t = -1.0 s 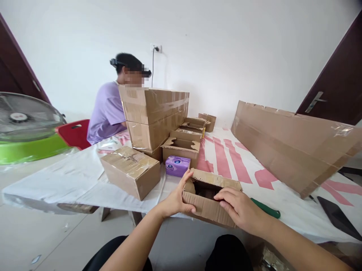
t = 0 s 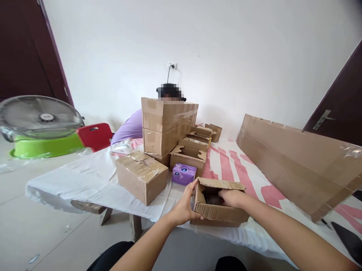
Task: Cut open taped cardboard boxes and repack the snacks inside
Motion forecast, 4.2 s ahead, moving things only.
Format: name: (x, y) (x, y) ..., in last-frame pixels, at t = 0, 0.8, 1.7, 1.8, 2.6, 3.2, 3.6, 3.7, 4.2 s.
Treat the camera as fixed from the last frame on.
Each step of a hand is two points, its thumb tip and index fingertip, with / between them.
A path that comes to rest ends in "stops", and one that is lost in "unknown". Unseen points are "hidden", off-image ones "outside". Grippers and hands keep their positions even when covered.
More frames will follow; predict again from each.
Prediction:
small taped cardboard box: (219, 203) (215, 188) (214, 196) (214, 196) (197, 187) (194, 181) (197, 180) (198, 181) (192, 178)
red snack packet: hidden (224, 151) (205, 170) (229, 175) (208, 220) (197, 212) (198, 211) (199, 212) (192, 211)
left hand: (203, 221)/(197, 179) (198, 199)/(192, 167) (192, 179)/(194, 163) (184, 174)/(192, 166) (180, 213)/(173, 177) (174, 195)/(170, 194) (172, 199)/(173, 191) (172, 201)/(173, 193) (167, 197)/(168, 199)

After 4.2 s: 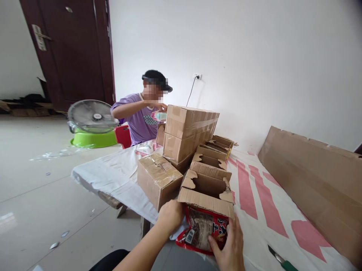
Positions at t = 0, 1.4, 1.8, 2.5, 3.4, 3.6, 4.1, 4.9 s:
small taped cardboard box: (207, 192) (210, 179) (211, 176) (213, 174) (213, 174) (213, 174) (207, 170) (205, 170)
red snack packet: (203, 230) (202, 204) (203, 200) (202, 196) (210, 199) (208, 200) (204, 193) (198, 187)
left hand: (179, 207)/(180, 210) (195, 193)/(194, 187) (196, 196)/(195, 187) (196, 206)/(196, 191) (200, 209)/(206, 203) (202, 214)/(209, 208) (198, 204)/(201, 192) (196, 206)/(192, 187)
right hand: (211, 235)/(226, 216) (200, 214)/(204, 194) (199, 206)/(204, 190) (200, 204)/(204, 187) (220, 195)/(228, 190) (225, 195)/(228, 187) (210, 200)/(217, 190) (200, 210)/(203, 192)

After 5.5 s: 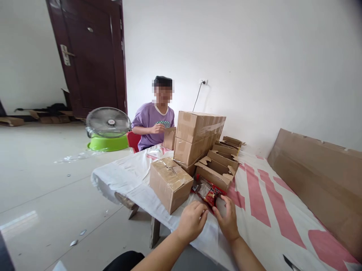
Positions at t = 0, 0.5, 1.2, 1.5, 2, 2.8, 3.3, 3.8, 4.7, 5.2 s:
taped cardboard box with black print: (171, 184) (169, 181) (233, 249) (240, 250) (236, 251) (235, 255) (238, 252) (241, 252) stops
green utility knife: (292, 264) (292, 264) (292, 264) (297, 259) (303, 254) (227, 224) (264, 246) (278, 252) (313, 252) outside
left hand: (206, 212)/(207, 215) (188, 206)/(194, 204) (204, 210)/(203, 217) (212, 215)/(213, 217) (212, 214)/(217, 211) (210, 219)/(221, 208) (212, 217)/(221, 207) (214, 218)/(223, 209) (216, 218)/(220, 205) (215, 216)/(219, 219)
right hand: (214, 207)/(220, 196) (180, 193)/(190, 177) outside/(262, 229) outside/(281, 242) (306, 253)/(296, 242) (244, 230)/(221, 220) (286, 247)/(256, 239) (296, 253)/(270, 247) (327, 256)/(302, 239) (293, 263)/(283, 253)

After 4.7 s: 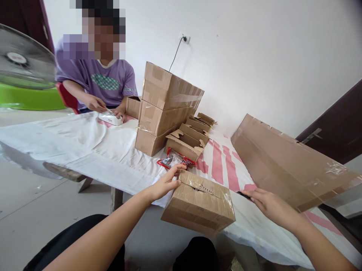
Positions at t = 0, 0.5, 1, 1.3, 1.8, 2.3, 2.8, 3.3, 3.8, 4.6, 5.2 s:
taped cardboard box with black print: (199, 202) (200, 202) (196, 201) (197, 202) (197, 202) (199, 198) (207, 199) stops
green utility knife: (247, 196) (237, 208) hidden hidden hidden hidden (250, 217) stops
left hand: (181, 181)/(186, 172) (180, 180)/(184, 182) (182, 179)/(183, 183) (186, 182)/(185, 186) (188, 189)/(190, 180) (190, 190)/(191, 185) (188, 191)/(185, 191) (189, 198)/(188, 194) (186, 198)/(191, 192) stops
right hand: (253, 197)/(242, 190) (232, 205)/(227, 200) (211, 219)/(214, 202) (213, 219)/(216, 201) (214, 220)/(220, 197) (213, 221)/(218, 197) (239, 220)/(232, 187) (233, 192)/(231, 196) (237, 190)/(237, 195) (229, 193)/(225, 184) (240, 199)/(237, 203)

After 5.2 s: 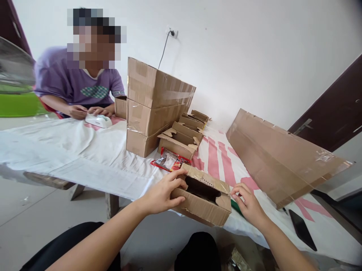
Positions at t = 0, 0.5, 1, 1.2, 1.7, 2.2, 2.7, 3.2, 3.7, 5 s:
left hand: (182, 197)/(185, 191) (183, 195)/(185, 189) (183, 196)/(186, 190) (182, 208)/(187, 188) (186, 185)/(184, 189) (187, 181)/(184, 183) (187, 181)/(186, 180) (187, 181)/(185, 182) (187, 181)/(181, 187) (187, 182)/(182, 187)
right hand: (234, 193)/(232, 197) (254, 216)/(255, 220) (256, 228)/(262, 231) (255, 219)/(259, 224) (235, 210)/(236, 197) (232, 195)/(232, 190) (220, 188)/(217, 184) (219, 184)/(216, 185) (220, 184)/(217, 186) (218, 181)/(217, 187)

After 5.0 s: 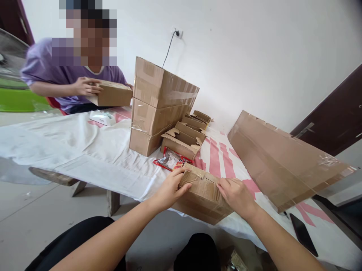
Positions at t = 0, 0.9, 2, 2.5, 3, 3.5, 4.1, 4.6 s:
taped cardboard box with black print: (203, 195) (202, 195) (204, 196) (205, 192) (206, 194) (215, 197) (222, 205) (222, 205)
white snack packet: hidden hidden hidden hidden (209, 192) (217, 175) (235, 135) (259, 170)
left hand: (190, 182)/(186, 188) (190, 183)/(186, 186) (190, 202)/(190, 194) (190, 201)/(188, 192) (191, 198)/(191, 189) (191, 193)/(194, 168) (220, 142)/(212, 123) (239, 187)/(240, 175)
right hand: (221, 183)/(220, 188) (226, 185)/(221, 187) (203, 197)/(199, 199) (228, 202)/(216, 198) (225, 196)/(222, 198) (237, 168)/(232, 170) (253, 130)/(249, 131) (290, 168)/(278, 167)

